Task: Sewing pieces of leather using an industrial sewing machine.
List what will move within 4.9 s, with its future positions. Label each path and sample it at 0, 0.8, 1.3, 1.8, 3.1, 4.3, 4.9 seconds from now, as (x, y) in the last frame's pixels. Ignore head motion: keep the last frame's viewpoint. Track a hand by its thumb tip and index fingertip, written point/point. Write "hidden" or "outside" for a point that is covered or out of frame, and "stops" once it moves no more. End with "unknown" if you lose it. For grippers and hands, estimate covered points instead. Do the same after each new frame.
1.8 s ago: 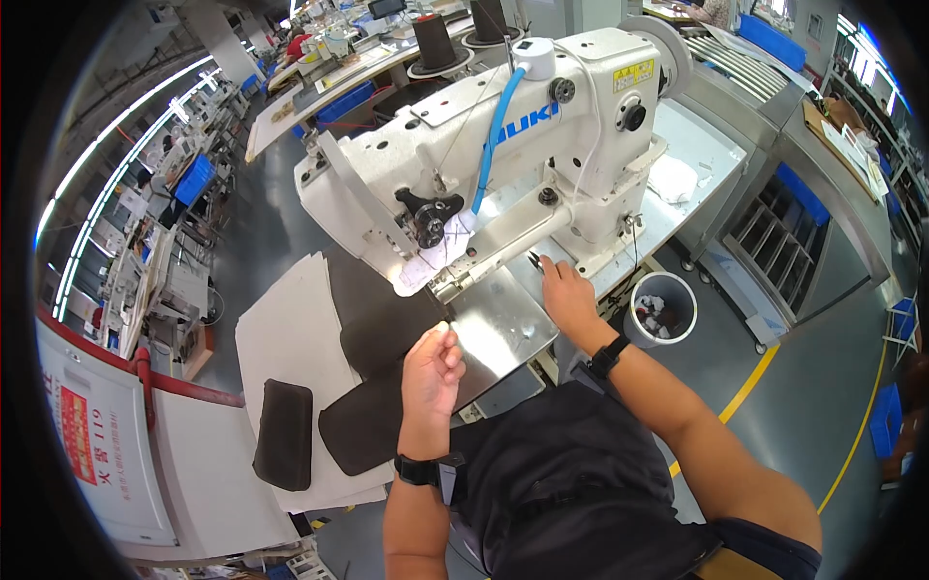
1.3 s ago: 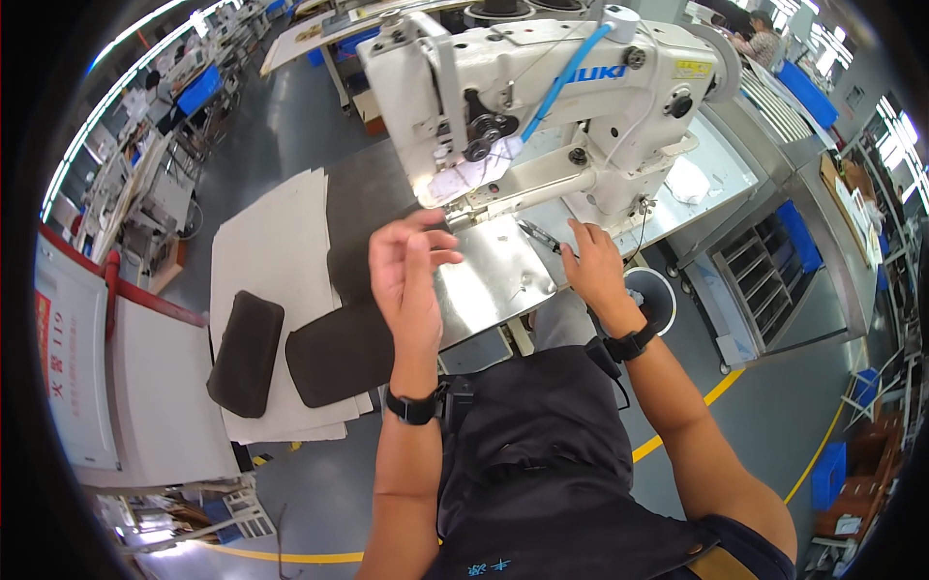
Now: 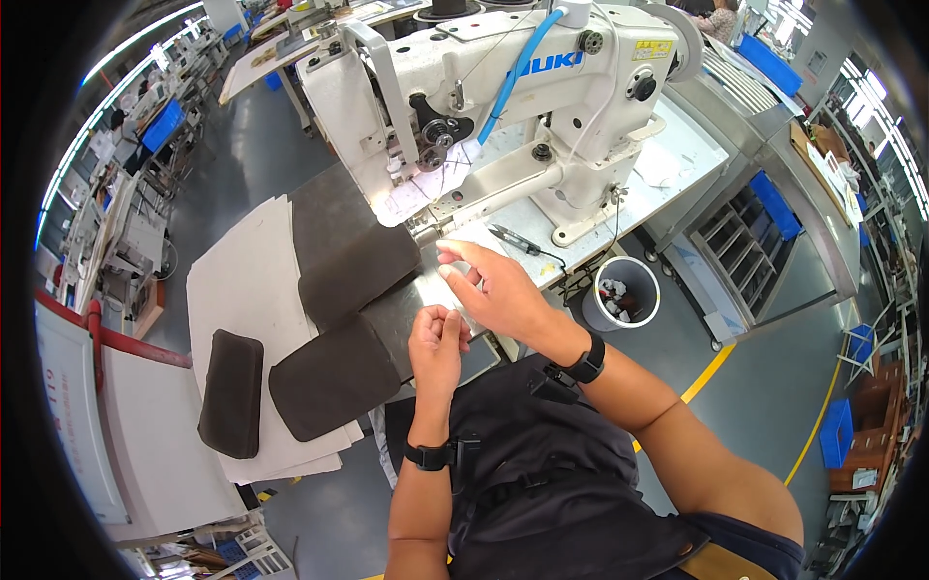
thin dark sewing thread: (440, 268) (434, 275) (447, 243) (445, 209) (476, 228) (441, 184) (431, 176)
left hand: (453, 311)/(454, 315) (502, 381)/(498, 384) (441, 271)/(431, 254) (432, 236)/(436, 226) (443, 277)/(439, 263) (420, 218)/(404, 210) (408, 199)/(402, 191)
right hand: (447, 275)/(444, 244) (450, 288)/(428, 275) (481, 305)/(464, 295) (504, 365)/(488, 355) (550, 352)/(541, 341) (539, 354)/(528, 344) (557, 356)/(547, 345)

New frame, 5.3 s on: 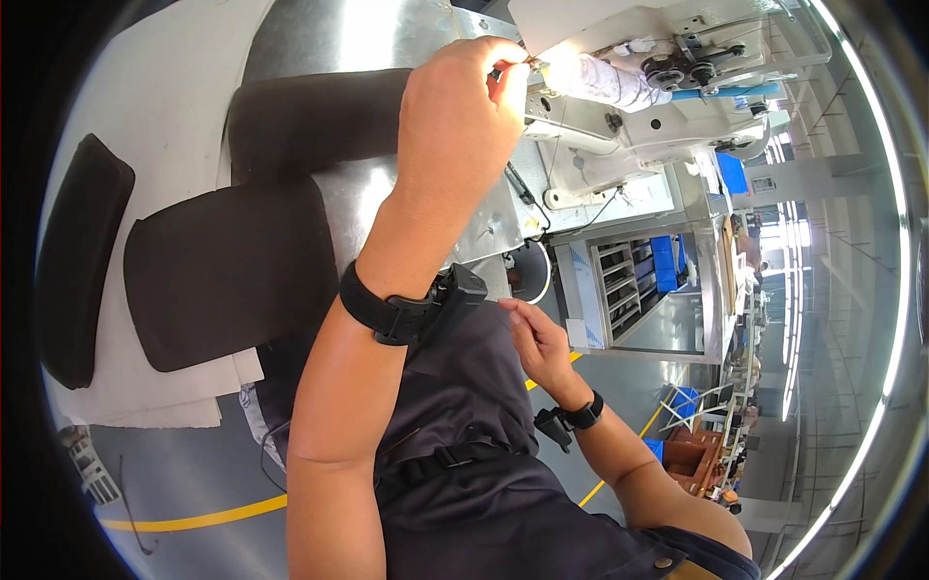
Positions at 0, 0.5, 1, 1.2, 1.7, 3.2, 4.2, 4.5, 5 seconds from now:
thin dark sewing thread: (530, 62) hidden hidden hidden hidden (512, 100) (538, 68) (535, 78) (529, 95)
left hand: (518, 70)/(513, 51) (513, 65)/(509, 43) (487, 92)/(487, 68) (509, 80)/(510, 62) (518, 75)/(512, 61) (490, 119)/(489, 105) (522, 73)/(514, 62) stops

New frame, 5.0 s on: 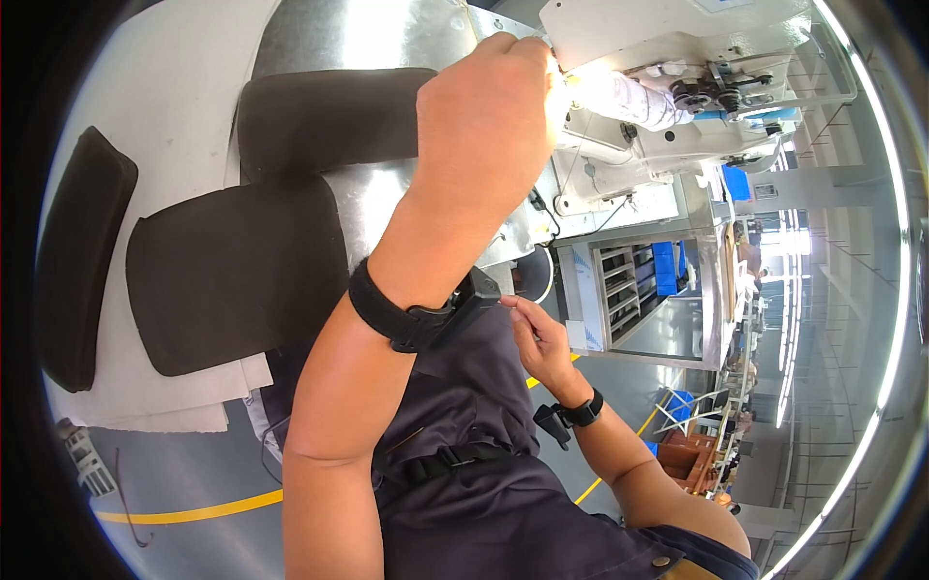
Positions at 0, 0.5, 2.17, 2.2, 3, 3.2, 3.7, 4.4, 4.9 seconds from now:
thin dark sewing thread: (548, 103) (541, 119) (490, 140) (483, 145) (526, 256) (555, 329) (531, 165) (484, 224) (512, 185)
left hand: (551, 79)/(534, 70) (533, 135)/(519, 125) (483, 247)/(509, 241) (482, 257)/(507, 251) (492, 211)/(508, 210) (502, 253)/(520, 250) (482, 382)/(495, 372) (468, 344)/(480, 320) (487, 299)/(500, 278)
right hand: (513, 316)/(505, 299) (517, 318)/(509, 302) (512, 361)/(506, 348) (511, 364)/(505, 351) (538, 355)/(528, 345) (552, 344)/(542, 331) (522, 229)/(484, 213) (502, 349)/(487, 343) (523, 386)/(510, 382)

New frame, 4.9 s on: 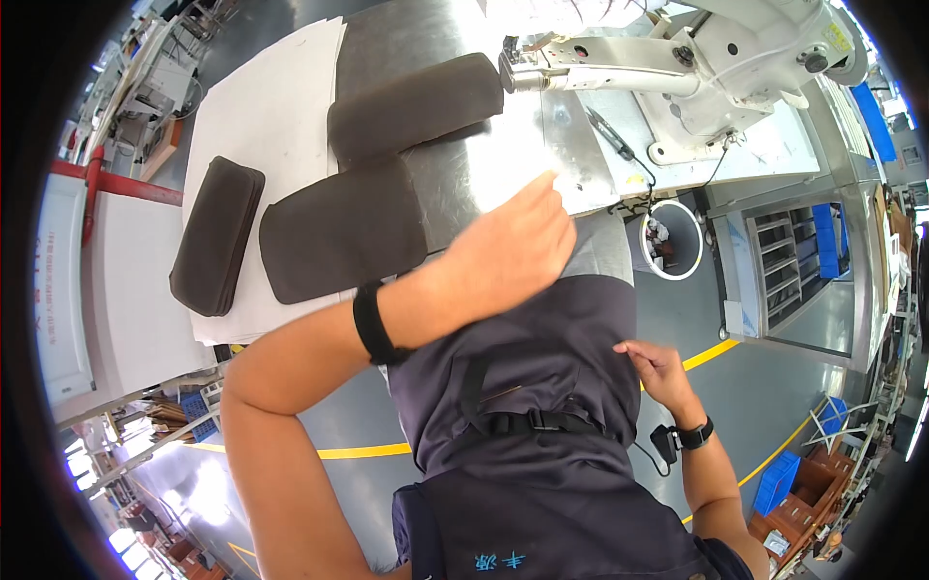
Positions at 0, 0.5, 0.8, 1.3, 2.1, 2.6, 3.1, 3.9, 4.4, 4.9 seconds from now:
black thread snips: (610, 135) (610, 135) (610, 135) (610, 135) (604, 119) (610, 174) (608, 159) (604, 132) (597, 140) (579, 153)
thin dark sewing thread: (550, 130) (551, 86) (534, 107) (521, 108) (515, 86) (511, 72) (509, 74) (492, 72) (545, 134) (553, 161)
left hand: (545, 244)/(556, 222) (548, 196)/(562, 180) (530, 216)/(551, 190) (516, 208)/(530, 187) (526, 185)/(544, 168) (538, 163)/(548, 154) (541, 168)/(552, 162) (521, 133)/(534, 118) (545, 145)/(543, 135) (544, 177)/(537, 167)
right hand: (632, 355)/(618, 349) (637, 347)/(625, 338) (644, 318)/(632, 312) (712, 288)/(715, 279) (617, 141)/(613, 124) (589, 187)/(593, 170) (555, 183)/(587, 180) (557, 128)/(540, 143) (556, 138)/(547, 150) (581, 138)/(559, 142)

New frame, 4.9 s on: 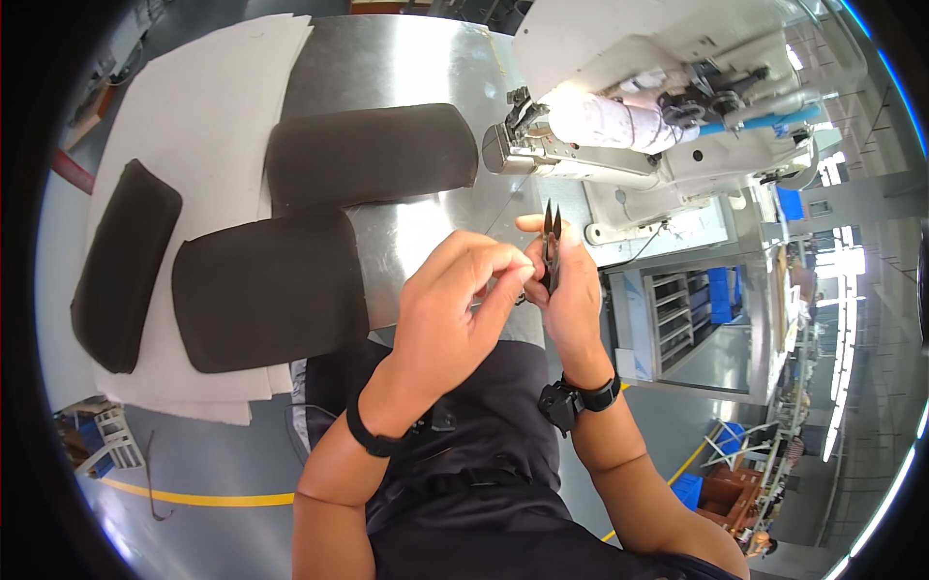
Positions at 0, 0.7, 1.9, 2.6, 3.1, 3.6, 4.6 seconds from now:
black thread snips: (550, 248) (483, 141) (480, 142) (476, 144) (479, 145) (474, 142) (484, 141)
thin dark sewing thread: (531, 258) (532, 257) (536, 258) (533, 259) (529, 237) (551, 208) (514, 240)
left hand: (518, 272)/(515, 263) (519, 301)/(516, 289) (526, 301)/(523, 290) (525, 300)/(523, 290) (524, 299)/(523, 288) (524, 300)/(522, 289) (520, 293)/(519, 285)
right hand: (552, 231)/(525, 228) (555, 159)/(544, 153) (550, 154)/(544, 151) stops

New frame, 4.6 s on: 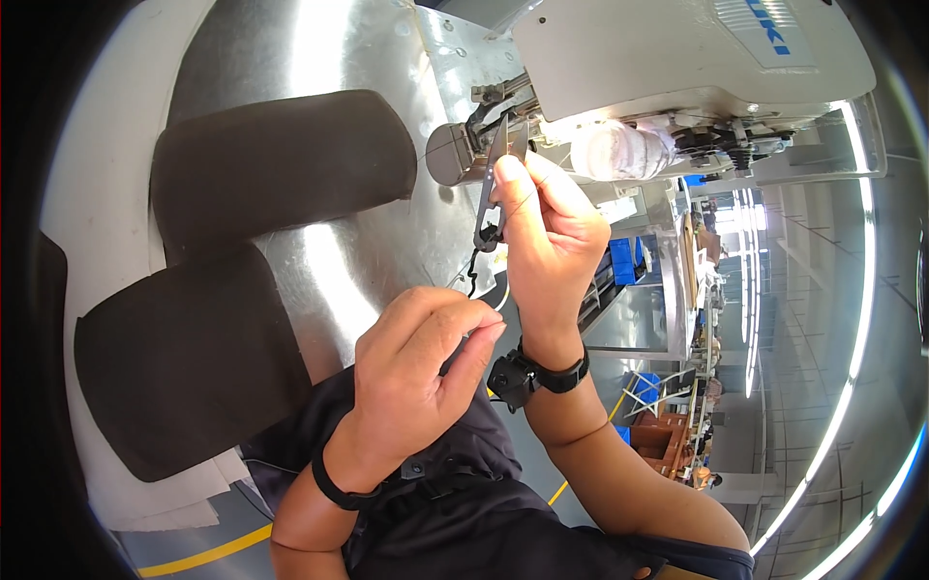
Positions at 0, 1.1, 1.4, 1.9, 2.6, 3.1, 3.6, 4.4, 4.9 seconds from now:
black thread snips: (496, 177) (556, 283) (569, 324) (573, 313) (508, 223) (490, 205) hidden hidden hidden
thin dark sewing thread: (472, 265) (489, 316) (513, 323) (519, 320) (449, 136) (520, 91) stops
left hand: (483, 324)/(486, 319) (466, 329)/(473, 322) (494, 347)/(526, 344) (504, 328)/(516, 323) (425, 136)/(428, 138) (502, 106)/(494, 95) (518, 103)/(506, 90) (510, 103)/(503, 90) (512, 104)/(495, 99)
right hand: (505, 165)/(496, 155) (539, 288)/(523, 258) (525, 324)/(501, 323) (535, 303)/(513, 317) (476, 218)/(483, 214) (480, 194)/(485, 181) (479, 197)/(475, 186) unknown

